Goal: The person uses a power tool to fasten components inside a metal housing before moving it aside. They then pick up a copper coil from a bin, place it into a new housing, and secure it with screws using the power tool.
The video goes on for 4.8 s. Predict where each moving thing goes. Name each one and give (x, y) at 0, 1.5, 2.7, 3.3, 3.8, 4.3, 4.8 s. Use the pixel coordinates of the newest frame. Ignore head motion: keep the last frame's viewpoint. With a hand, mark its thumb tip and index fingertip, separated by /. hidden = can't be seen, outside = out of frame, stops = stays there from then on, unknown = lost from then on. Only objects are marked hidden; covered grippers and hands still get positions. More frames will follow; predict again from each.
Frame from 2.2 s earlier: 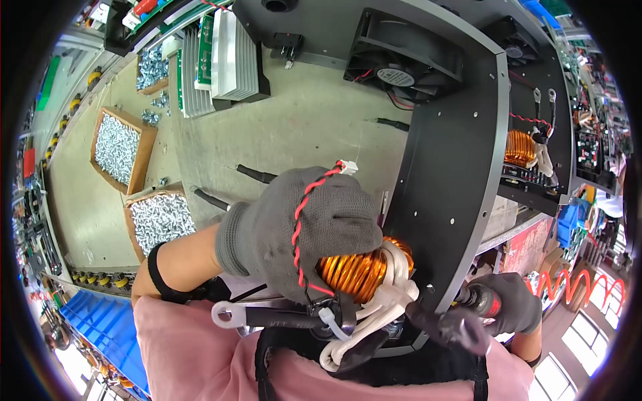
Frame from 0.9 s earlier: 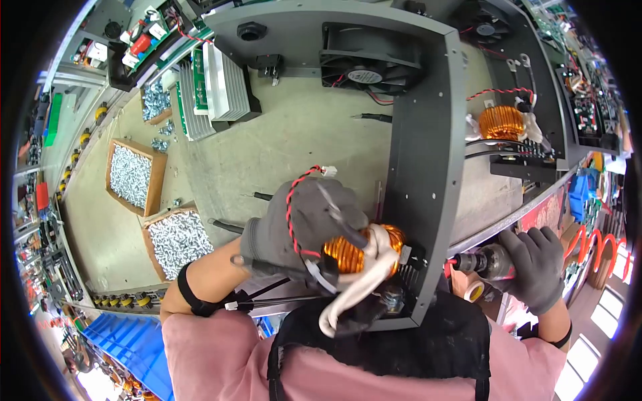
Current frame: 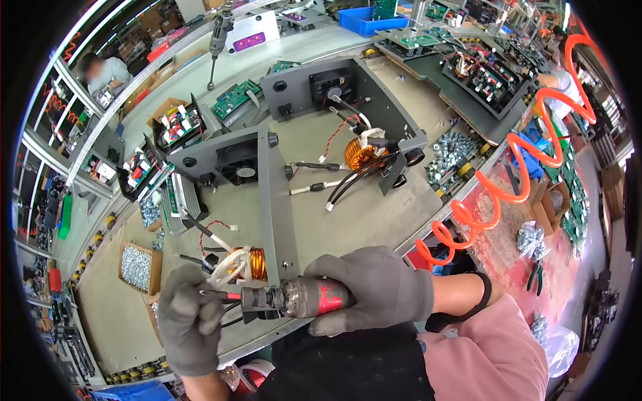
red and black pneumatic screwdriver: (299, 298) (333, 249) (359, 260) (352, 262) (361, 233) (362, 215) (362, 209)
gray metal housing with fan: (273, 200) (273, 200) (270, 208) (272, 218) (259, 207) stops
copper coil with white leads: (251, 265) (251, 265) (252, 265) (252, 263) (222, 236) stops
left hand: (171, 292)/(197, 281) (240, 249)/(232, 219) (256, 279)/(263, 242) (254, 279)/(252, 246) (170, 271)/(185, 260) (301, 222)/(315, 236) (304, 203)/(317, 211)
right hand: (325, 328)/(317, 276) (348, 284)/(348, 237) (380, 272)/(368, 245) (370, 271)/(363, 242) (368, 247)/(368, 221) (374, 229)/(371, 212) (377, 220)/(368, 202)

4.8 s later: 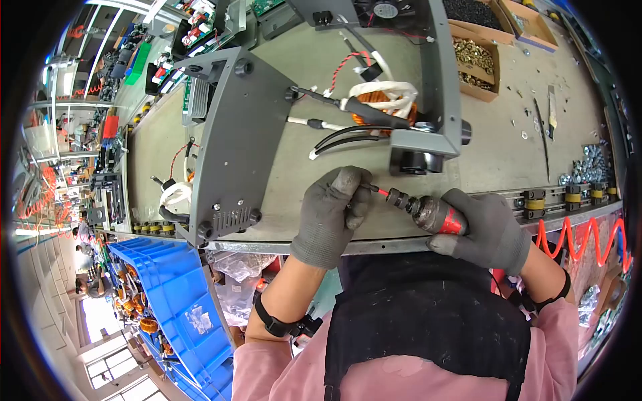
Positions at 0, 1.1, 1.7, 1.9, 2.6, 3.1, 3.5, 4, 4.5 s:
red and black pneumatic screwdriver: (431, 214) (434, 144) (436, 139) (435, 150) (494, 177) (483, 167) (488, 159) (487, 167) (483, 162)
gray metal housing with fan: (436, 70) (347, 63) (358, 73) (359, 72) (385, 77) (366, 72) (376, 74) (370, 76) (361, 75)
copper coil with white leads: (383, 108) (306, 113) (313, 124) (317, 127) (353, 142) (329, 142) (346, 144) (337, 149) (330, 144)
left hand: (350, 167)/(369, 179) (294, 134)/(300, 133) (303, 127)/(298, 113) (300, 127)/(297, 108) (350, 158)/(349, 139) (338, 170)/(333, 146) (348, 173)/(346, 148) (339, 177)/(337, 153) (327, 188)/(336, 152)
right hand: (435, 249)/(446, 206) (450, 187)/(442, 141) (441, 181)/(438, 133) (438, 194)/(435, 143) (492, 206)/(481, 162) (483, 194)/(468, 152) (483, 190)/(476, 141) (483, 196)/(477, 143) (479, 189)/(472, 137)

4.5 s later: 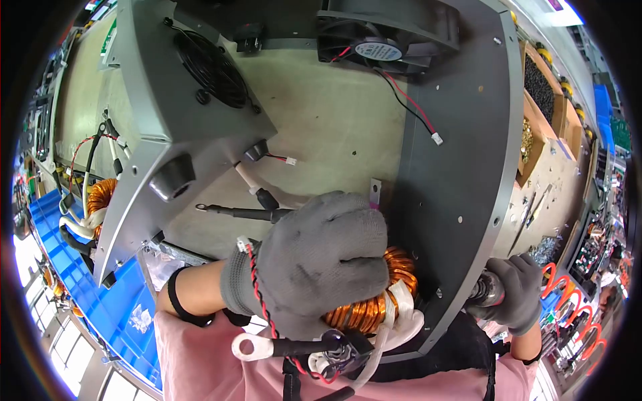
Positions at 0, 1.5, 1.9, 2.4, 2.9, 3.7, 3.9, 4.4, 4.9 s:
red and black pneumatic screwdriver: (485, 290) (428, 339) (460, 328) (494, 285) (484, 295) (481, 268) (483, 262) (478, 248) (491, 266)
gray metal housing with fan: (466, 165) (429, 173) (429, 173) (429, 173) (429, 173) (312, 118) (288, 117) (358, 153) (384, 150)
copper coil with white leads: (373, 294) (413, 284) (413, 284) (413, 284) (413, 284) (322, 248) (277, 228) (418, 276) (386, 277)
left hand: (336, 324)/(365, 280) (380, 332)/(389, 311) (387, 341)/(384, 324) (456, 293)/(441, 274) (466, 254)/(457, 249) (278, 282)/(286, 256) (227, 213)/(245, 199) (295, 243)/(320, 220) (306, 213)/(328, 192)
right hand: (466, 305)/(493, 264) (412, 348)/(435, 319) (445, 348)/(461, 311) (481, 311)/(493, 277) (472, 318)/(488, 286) (476, 302)/(491, 260) (482, 289)/(486, 251) (481, 259)/(492, 231) (481, 259)/(498, 238)

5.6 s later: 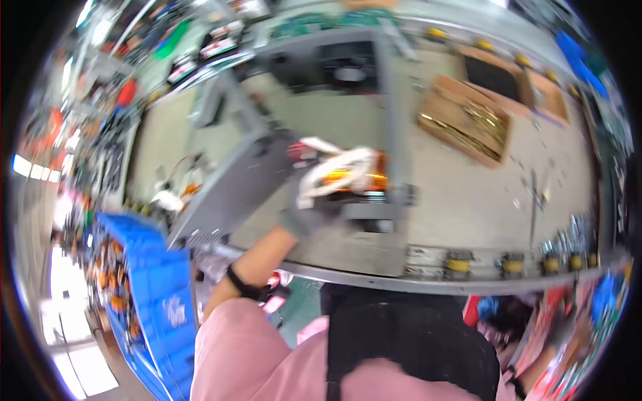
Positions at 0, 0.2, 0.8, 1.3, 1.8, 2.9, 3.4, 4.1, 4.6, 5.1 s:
gray metal housing with fan: (389, 120) (388, 98) (298, 178) (298, 178) (298, 178) (520, 156) (513, 132) (501, 157) (495, 161) (484, 165)
copper coil with white leads: (356, 173) (371, 176) (459, 230) (459, 230) (459, 230) (446, 208) (438, 211) (436, 221) (437, 213) (428, 236)
pneumatic wrench with long socket shaft: hidden outside outside outside outside outside outside (505, 7) (561, 97) (535, 117)
left hand: (339, 190)/(344, 168) (355, 202)/(342, 180) (147, 207)/(142, 190) (179, 195)/(181, 178) (214, 201)/(206, 178) (414, 212)/(419, 217) (411, 208)/(424, 230) (394, 221)/(403, 225) (412, 236)/(416, 233) (404, 243)/(409, 236)
right hand: (563, 303)/(572, 304) (570, 257)/(586, 239) (557, 218)/(542, 208) (567, 232)/(558, 207) (487, 258)/(484, 229) (490, 164)/(488, 153) outside/(503, 7) unknown

